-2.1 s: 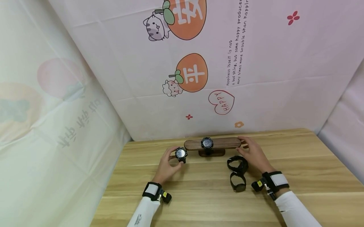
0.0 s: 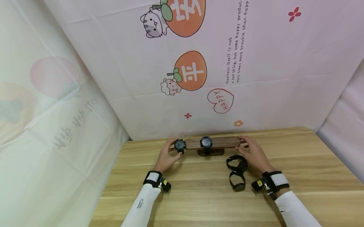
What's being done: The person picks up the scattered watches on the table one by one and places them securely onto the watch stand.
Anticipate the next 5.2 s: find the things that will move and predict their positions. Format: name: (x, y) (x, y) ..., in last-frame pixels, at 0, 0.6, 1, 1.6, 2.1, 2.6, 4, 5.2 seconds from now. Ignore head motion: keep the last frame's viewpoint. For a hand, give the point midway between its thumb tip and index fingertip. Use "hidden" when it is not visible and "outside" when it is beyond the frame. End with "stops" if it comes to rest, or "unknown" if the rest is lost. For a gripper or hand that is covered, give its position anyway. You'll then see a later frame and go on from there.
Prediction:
black digital sports watch: (180, 145) (180, 144) (182, 144) (185, 143) (187, 143) (188, 143) (193, 143) (194, 143)
left hand: (184, 146) (183, 144) (186, 144) (188, 144) (190, 143) (191, 143) (196, 143) (197, 143)

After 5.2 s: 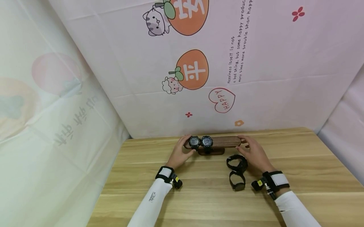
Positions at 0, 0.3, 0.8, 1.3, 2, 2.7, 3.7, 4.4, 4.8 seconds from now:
slim black analog watch: (238, 182) (238, 182) (238, 182) (238, 182) (238, 182) (236, 182) (229, 180) (223, 180) (222, 180)
left hand: (197, 142) (196, 144) (190, 147) (191, 154) (200, 170) (209, 180) (217, 182) (222, 181) (221, 181)
right hand: (241, 141) (242, 142) (243, 143) (241, 156) (237, 178) (239, 185) (231, 181) (225, 179) (226, 180)

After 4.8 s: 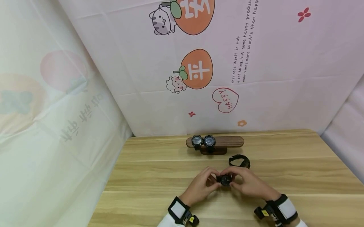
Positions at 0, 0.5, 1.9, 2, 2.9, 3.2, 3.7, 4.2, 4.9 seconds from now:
slim black analog watch: (225, 180) (224, 179) (219, 170) (219, 170) (218, 170) (218, 171) (219, 170) (223, 165) (230, 156)
left hand: (224, 180) (224, 180) (220, 171) (220, 171) (219, 170) (219, 170) (220, 169) (204, 155) (190, 143)
right hand: (228, 180) (227, 179) (226, 171) (226, 171) (223, 171) (223, 172) (223, 171) (226, 165) (233, 157)

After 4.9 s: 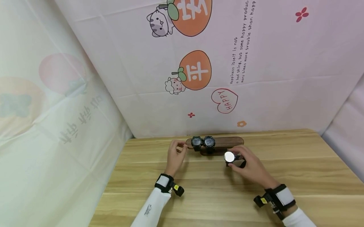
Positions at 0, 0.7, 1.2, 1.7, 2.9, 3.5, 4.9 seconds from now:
slim black analog watch: (229, 157) (233, 152) (237, 150) (243, 149) (248, 144) (246, 143) (242, 142)
right hand: (233, 158) (238, 153) (242, 150) (246, 149) (252, 144) (249, 143) (246, 141)

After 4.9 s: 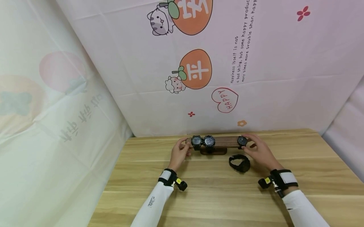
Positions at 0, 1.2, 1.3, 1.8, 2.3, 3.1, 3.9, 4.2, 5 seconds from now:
slim black analog watch: (242, 141) (238, 142) (237, 142) (235, 141) (233, 141) (230, 141) (227, 142) (226, 141) (224, 141)
right hand: (246, 141) (240, 141) (239, 141) (238, 141) (236, 141) (233, 141) (230, 141) (229, 141) (227, 141)

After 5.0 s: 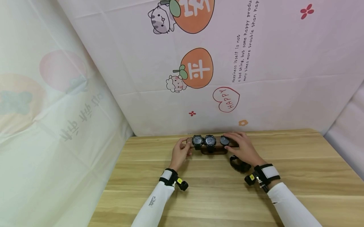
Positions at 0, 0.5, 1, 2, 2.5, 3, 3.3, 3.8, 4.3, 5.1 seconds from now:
left hand: (193, 140) (193, 140) (193, 140) (193, 140) (190, 140) (189, 146) (191, 150) (192, 157) (194, 159) (197, 163)
right hand: (228, 141) (227, 141) (226, 141) (226, 141) (233, 141) (239, 145) (242, 150) (247, 157) (248, 163) (244, 164)

